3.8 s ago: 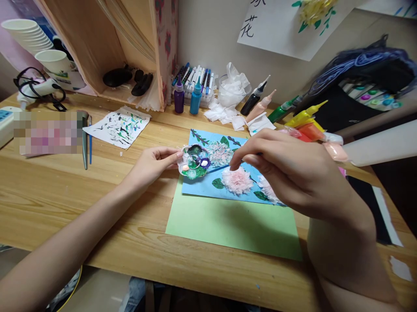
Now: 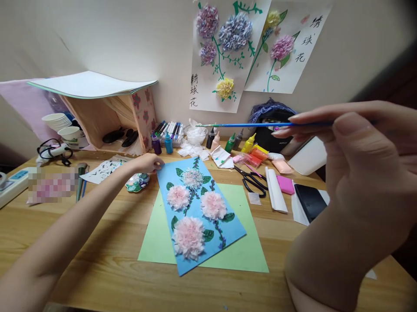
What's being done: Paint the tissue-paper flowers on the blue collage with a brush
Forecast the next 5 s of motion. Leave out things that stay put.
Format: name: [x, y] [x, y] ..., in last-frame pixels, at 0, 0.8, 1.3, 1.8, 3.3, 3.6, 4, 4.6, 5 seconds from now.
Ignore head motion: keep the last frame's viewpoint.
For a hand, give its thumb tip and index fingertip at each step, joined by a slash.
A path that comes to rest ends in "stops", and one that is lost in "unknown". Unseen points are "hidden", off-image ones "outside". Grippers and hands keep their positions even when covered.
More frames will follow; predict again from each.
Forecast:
flower-shaped paint palette: [137, 182] [137, 182] [137, 182] [137, 182] [175, 183] [171, 184] [171, 184] stops
thin blue paintbrush: [280, 125] [238, 134] [236, 135] [248, 143] [234, 176] [232, 175] [230, 176] [235, 170] [236, 171]
blue collage with tissue-paper flowers: [195, 208] [194, 190] stops
left hand: [162, 169]/[163, 171] [145, 153]/[150, 155] unknown
right hand: [340, 116]/[306, 111] [273, 124]/[254, 125] [267, 126]/[248, 129] [274, 133]/[255, 140] [251, 164]/[242, 170] [248, 159]/[243, 167] [246, 158]/[241, 168] [252, 156]/[245, 164] [252, 157]/[245, 164]

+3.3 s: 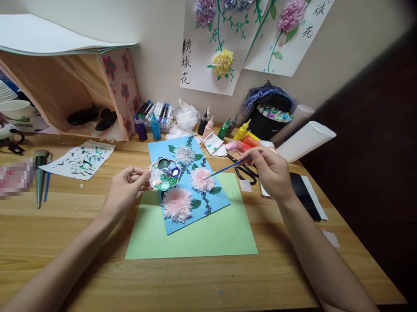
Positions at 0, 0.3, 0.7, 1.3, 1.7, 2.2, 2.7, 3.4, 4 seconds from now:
thin blue paintbrush: [231, 166] [228, 164] [226, 166] [231, 159] [232, 160] [236, 160] [233, 165] [217, 171] [208, 182]
left hand: [154, 172]/[147, 176] [149, 174]/[144, 178] [149, 174]/[145, 175] [150, 174]/[147, 175] [152, 175]/[148, 175] [151, 175]/[149, 174] [154, 175]/[150, 175] [158, 177]/[155, 173] [159, 179]/[159, 173]
right hand: [252, 152]/[240, 159] [247, 146]/[239, 155] [245, 146]/[237, 157] [251, 144]/[242, 152] [251, 144]/[242, 152] [253, 145]/[244, 152] [250, 148]/[241, 155] [246, 163]/[233, 165] [237, 179]/[222, 179]

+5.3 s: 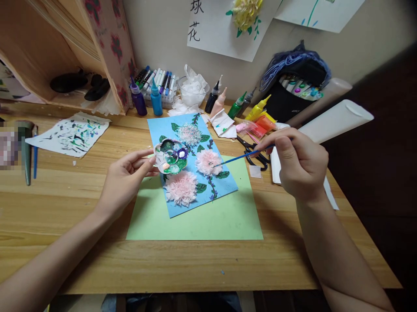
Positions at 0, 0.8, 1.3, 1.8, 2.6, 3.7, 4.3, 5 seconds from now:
thin blue paintbrush: [246, 155] [247, 154] [225, 164] [249, 156] [243, 157] [242, 158] [239, 161] [224, 165]
right hand: [276, 140]/[255, 147] [282, 138]/[260, 145] [261, 160]/[242, 162] [296, 137]/[271, 146] [276, 138]/[257, 146] [269, 140]/[253, 149] [269, 141]/[253, 151] [260, 163]/[241, 163]

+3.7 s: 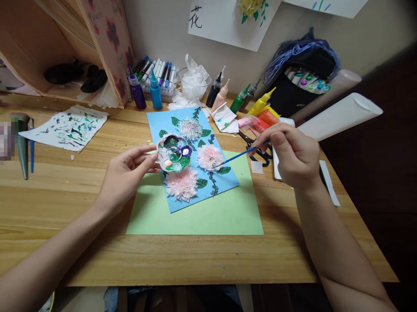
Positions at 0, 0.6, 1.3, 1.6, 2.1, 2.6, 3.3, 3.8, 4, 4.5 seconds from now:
thin blue paintbrush: [244, 153] [242, 156] [226, 160] [253, 152] [236, 163] [244, 163] [251, 155] [257, 149] [243, 152] [240, 150]
right hand: [275, 134]/[257, 144] [274, 135]/[256, 145] [265, 157]/[245, 157] [309, 137]/[279, 144] [261, 158]/[248, 164] [276, 155]/[257, 163] unknown

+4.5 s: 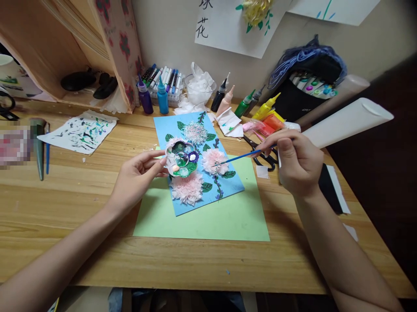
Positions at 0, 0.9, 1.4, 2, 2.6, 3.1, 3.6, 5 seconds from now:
thin blue paintbrush: [246, 155] [250, 154] [234, 165] [241, 159] [239, 160] [238, 161] [242, 161] [249, 165]
right hand: [280, 140]/[261, 147] [293, 138]/[271, 145] [274, 160]/[253, 161] [273, 150]/[254, 155] [269, 152]/[250, 155] [270, 153]/[250, 155] [272, 153]/[254, 157] [280, 157]/[261, 163]

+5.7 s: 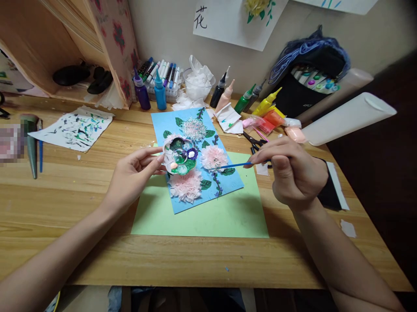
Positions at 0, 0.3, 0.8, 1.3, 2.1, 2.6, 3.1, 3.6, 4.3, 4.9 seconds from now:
flower-shaped paint palette: [180, 156] [180, 156] [180, 156] [180, 156] [129, 134] [130, 132] [144, 140] [153, 141] [155, 146] [156, 151]
thin blue paintbrush: [241, 165] [245, 159] [240, 156] [242, 149] [260, 133] [279, 128] [266, 123] [181, 126] [254, 114] [237, 133]
left hand: [165, 157]/[164, 150] [165, 156]/[163, 149] [165, 157]/[165, 150] [166, 156]/[164, 151] [115, 132]/[117, 133] [119, 133]/[118, 132] [131, 136]/[132, 133] [137, 134]/[142, 133] [142, 138]/[144, 135] [144, 142]/[144, 137]
right hand: [270, 160]/[252, 164] [281, 145]/[259, 152] [274, 137]/[255, 144] [281, 131]/[262, 138] [303, 121]/[279, 125] [308, 124]/[295, 127] [319, 96]/[287, 113] [212, 131]/[194, 128] [297, 99]/[275, 105] [271, 105]/[256, 122]

